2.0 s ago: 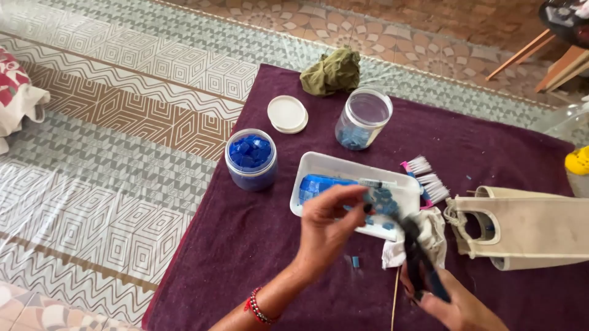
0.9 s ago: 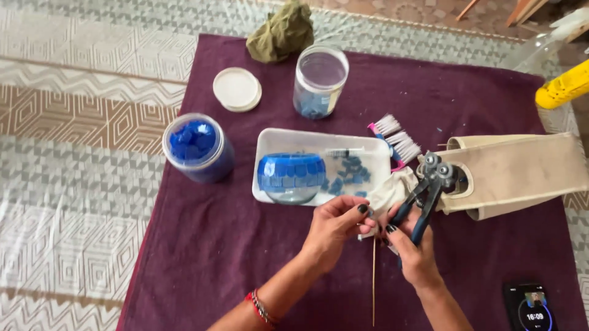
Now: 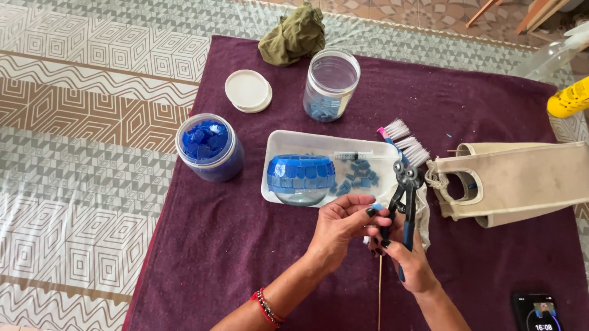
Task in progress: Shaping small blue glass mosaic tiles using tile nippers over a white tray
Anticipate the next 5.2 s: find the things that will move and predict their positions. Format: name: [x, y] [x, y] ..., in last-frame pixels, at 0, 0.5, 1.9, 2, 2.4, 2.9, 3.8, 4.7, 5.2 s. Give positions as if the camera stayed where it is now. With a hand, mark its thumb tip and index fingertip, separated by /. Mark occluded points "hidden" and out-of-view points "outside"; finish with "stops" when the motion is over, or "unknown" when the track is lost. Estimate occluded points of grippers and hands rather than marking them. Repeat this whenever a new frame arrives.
tile nippers with dark blue handles: [404, 206] [405, 204] [391, 230] [391, 233] [388, 237] stops
left hand: [373, 210]/[374, 203] [376, 215]/[376, 213] [370, 212]/[369, 205] [369, 212]/[368, 207] stops
right hand: [385, 241]/[378, 213] [387, 243]/[378, 227] [385, 264]/[374, 258] [387, 267]/[373, 259] [388, 274]/[374, 262] [381, 271]/[367, 264] [378, 275]/[369, 272] [379, 277]/[366, 270] [382, 275]/[372, 270]

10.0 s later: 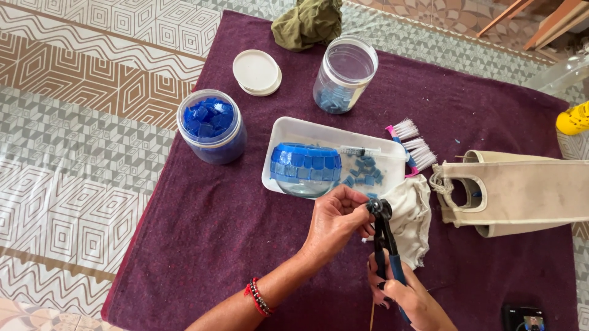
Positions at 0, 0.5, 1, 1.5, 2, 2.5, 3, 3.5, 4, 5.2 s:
tile nippers with dark blue handles: [385, 243] [385, 243] [387, 243] [386, 244] [392, 242] [405, 234] [389, 241] stops
small light blue glass tile: [370, 204] [370, 204] [370, 204] [370, 204] [373, 205] [381, 209] [376, 207] stops
right hand: [382, 279]/[368, 269] [384, 282]/[366, 269] [387, 279]/[375, 261] [387, 279]/[370, 260] [388, 281]/[374, 263] [401, 275]/[391, 253] [391, 280]/[369, 264] [377, 278]/[363, 268] [378, 281]/[363, 271] [383, 278]/[370, 267]

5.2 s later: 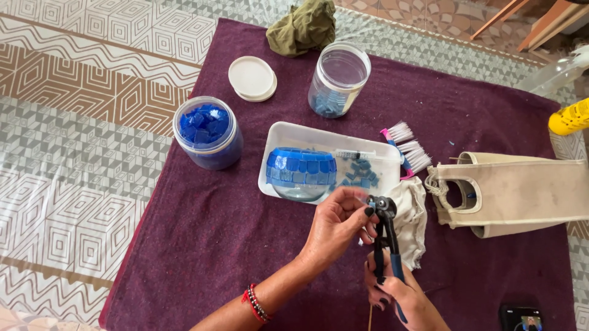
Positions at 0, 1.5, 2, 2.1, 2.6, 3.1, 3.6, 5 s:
right hand: [380, 280]/[368, 269] [391, 281]/[370, 268] [390, 282]/[371, 270] [393, 280]/[370, 268] [389, 278]/[371, 260] [383, 277]/[371, 271] stops

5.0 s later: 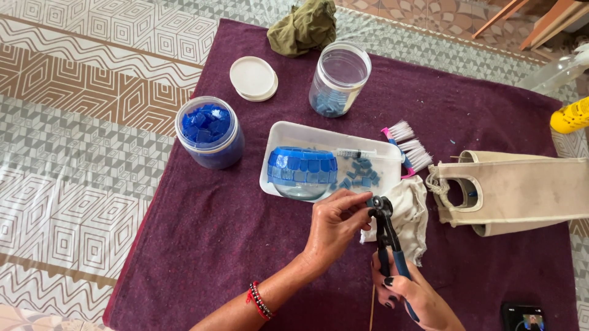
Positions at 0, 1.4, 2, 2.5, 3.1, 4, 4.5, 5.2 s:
tile nippers with dark blue handles: [387, 239] [388, 241] [389, 241] [388, 240] [389, 240] [390, 238] [399, 234] [390, 240]
right hand: [385, 278]/[370, 270] [389, 280]/[371, 270] [388, 280]/[373, 269] [389, 275]/[371, 264] [389, 280]/[373, 269] [386, 275]/[376, 272] [398, 273]/[379, 264] [393, 278]/[376, 267]

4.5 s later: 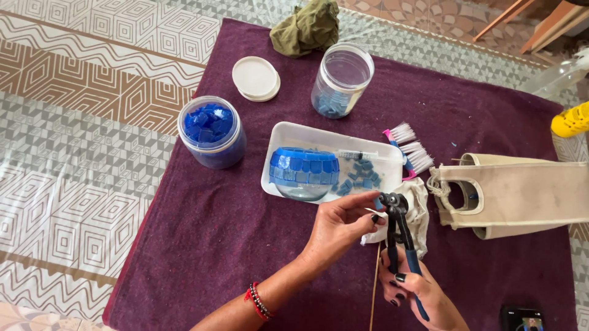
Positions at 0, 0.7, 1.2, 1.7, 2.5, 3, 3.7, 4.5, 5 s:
tile nippers with dark blue handles: [400, 236] [391, 242] [390, 241] [389, 243] [389, 244] [388, 245] [387, 246] [384, 245] [388, 241]
left hand: [371, 218]/[381, 195] [371, 212]/[372, 205] [369, 212]/[371, 205] [372, 211]/[368, 207] stops
right hand: [399, 275]/[379, 266] [394, 280]/[376, 268] [391, 283]/[373, 268] [395, 279]/[374, 262] [390, 281]/[374, 271] [386, 288]/[376, 278] [385, 284]/[370, 275] [381, 284]/[370, 276] [387, 279]/[371, 265]

